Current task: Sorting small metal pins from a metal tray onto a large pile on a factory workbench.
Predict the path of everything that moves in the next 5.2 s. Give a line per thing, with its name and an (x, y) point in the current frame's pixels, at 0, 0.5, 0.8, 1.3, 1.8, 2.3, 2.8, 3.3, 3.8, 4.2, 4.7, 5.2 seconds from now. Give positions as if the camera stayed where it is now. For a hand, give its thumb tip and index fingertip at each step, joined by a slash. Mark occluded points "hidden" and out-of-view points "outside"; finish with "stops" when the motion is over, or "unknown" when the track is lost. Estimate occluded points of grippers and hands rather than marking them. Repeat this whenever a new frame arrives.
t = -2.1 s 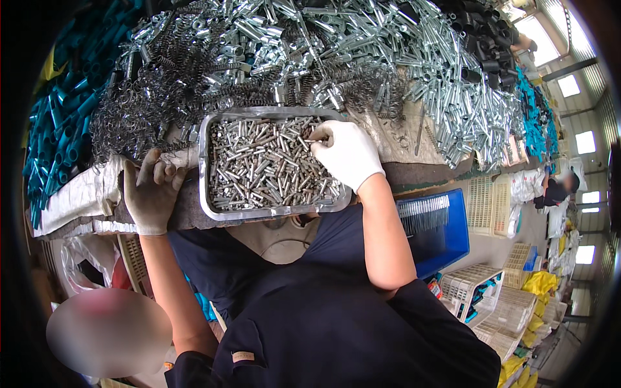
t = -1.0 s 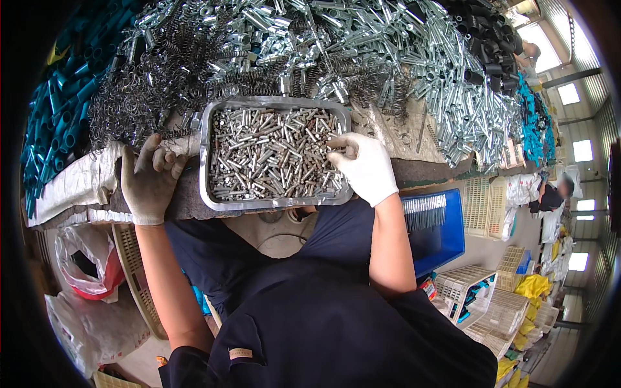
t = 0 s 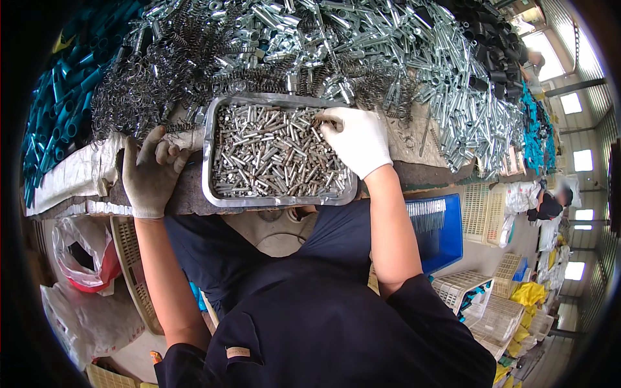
bunch of small metal pins: (323, 121) (317, 120) (319, 127) (324, 142) (322, 118) (325, 119) (327, 121) hidden hidden hidden hidden hidden
left hand: (129, 140)/(163, 127) (130, 139)/(162, 127) (128, 139)/(161, 127) (129, 141)/(162, 128) (129, 140)/(162, 127) (130, 140)/(163, 127) (132, 141)/(163, 128) (131, 144)/(156, 127) (128, 139)/(153, 125) (126, 135)/(155, 114) (121, 133)/(147, 114) (125, 146)/(148, 129)
right hand: (327, 126)/(321, 118) (323, 125)/(321, 121) (326, 123)/(322, 119) (333, 141)/(324, 136) (337, 111)/(331, 124) (320, 120)/(328, 117) (335, 120)/(336, 122) (415, 142)/(406, 167) (465, 286)/(458, 289) (408, 319)/(405, 320) (413, 310)/(405, 298) (462, 295)/(456, 292)

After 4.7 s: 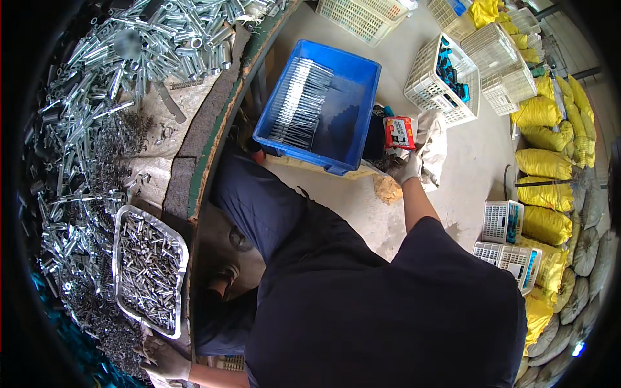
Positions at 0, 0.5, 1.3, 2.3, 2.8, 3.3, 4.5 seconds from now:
bunch of small metal pins: hidden hidden hidden (130, 264) (129, 258) (137, 268) (155, 269)
right hand: (414, 148)/(397, 149) (424, 96)/(418, 97) (138, 269)/(128, 253) (127, 263)/(128, 261) (124, 257)/(125, 254) (136, 268)/(137, 263) (154, 266)/(154, 262)

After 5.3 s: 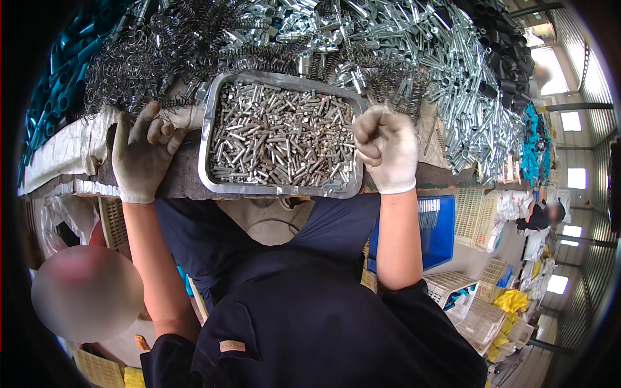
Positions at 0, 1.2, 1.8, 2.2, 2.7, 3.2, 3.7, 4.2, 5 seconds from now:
right hand: (372, 120)/(365, 123) (333, 104)/(322, 99) (335, 104)/(331, 106) (338, 103)/(338, 97) (389, 99)/(378, 100) (376, 99)/(363, 104) (332, 107)/(326, 99) (332, 106)/(330, 100) (391, 104)/(371, 109)

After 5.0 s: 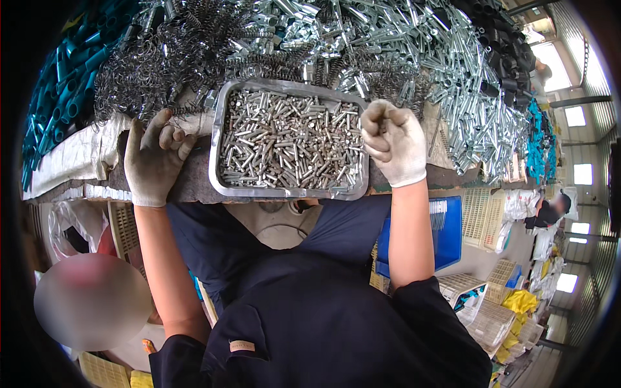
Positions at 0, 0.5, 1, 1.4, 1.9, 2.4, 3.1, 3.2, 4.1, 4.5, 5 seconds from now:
bunch of small metal pins: (332, 116) (333, 120) (327, 119) (337, 126) (352, 135) (341, 129) (355, 123) (353, 123) (334, 122) (330, 124) (329, 124)
right hand: (392, 108)/(373, 114) (335, 125)/(335, 117) (335, 122)/(332, 116) (358, 109)/(348, 112) (356, 139)/(348, 138) (350, 133)/(344, 127) (362, 120)/(357, 121) (380, 117)/(370, 124) (343, 127)/(338, 120) (338, 127)/(336, 122) (335, 128)/(334, 123)

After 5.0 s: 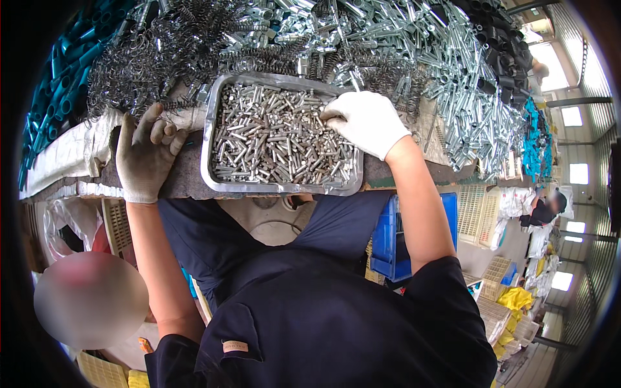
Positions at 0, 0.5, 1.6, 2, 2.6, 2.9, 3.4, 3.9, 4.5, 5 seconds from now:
bunch of small metal pins: hidden hidden hidden hidden hidden hidden hidden (280, 146) (262, 130) (338, 100)
left hand: (128, 118)/(163, 104) (126, 119)/(162, 105) (117, 119)/(140, 105) (105, 113)/(125, 97) (123, 121)/(153, 108) (128, 120)/(160, 105) stops
right hand: (330, 123)/(329, 118) (342, 117)/(337, 113) (395, 311)/(386, 304) (398, 310)/(385, 297) (465, 190)/(465, 179) (298, 126)/(294, 104) (316, 134)/(312, 122) (287, 149)/(286, 139) (268, 130)/(266, 128) (355, 93)/(338, 102)

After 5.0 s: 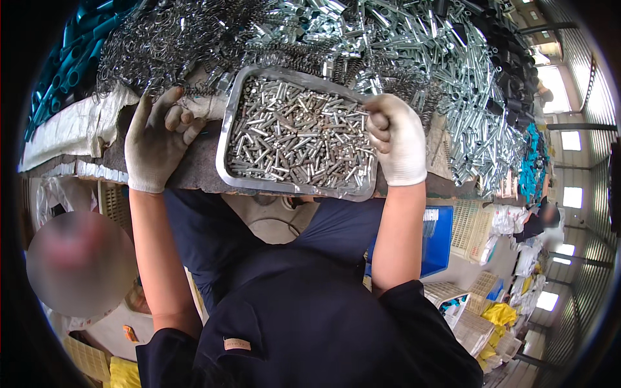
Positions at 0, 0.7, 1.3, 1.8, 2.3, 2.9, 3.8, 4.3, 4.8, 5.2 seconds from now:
bunch of small metal pins: (365, 107) (309, 110) (360, 107) (330, 124) (344, 115) (322, 104) (311, 161) (300, 127) (305, 137) (298, 117)
right hand: (383, 103)/(365, 109) (317, 111)/(318, 109) (382, 94)/(362, 102) (336, 127)/(334, 120) (354, 116)/(348, 114) (330, 107)/(323, 101) (322, 164)/(317, 153) (304, 133)/(305, 126) (311, 138)/(308, 130) (303, 115)/(306, 113)

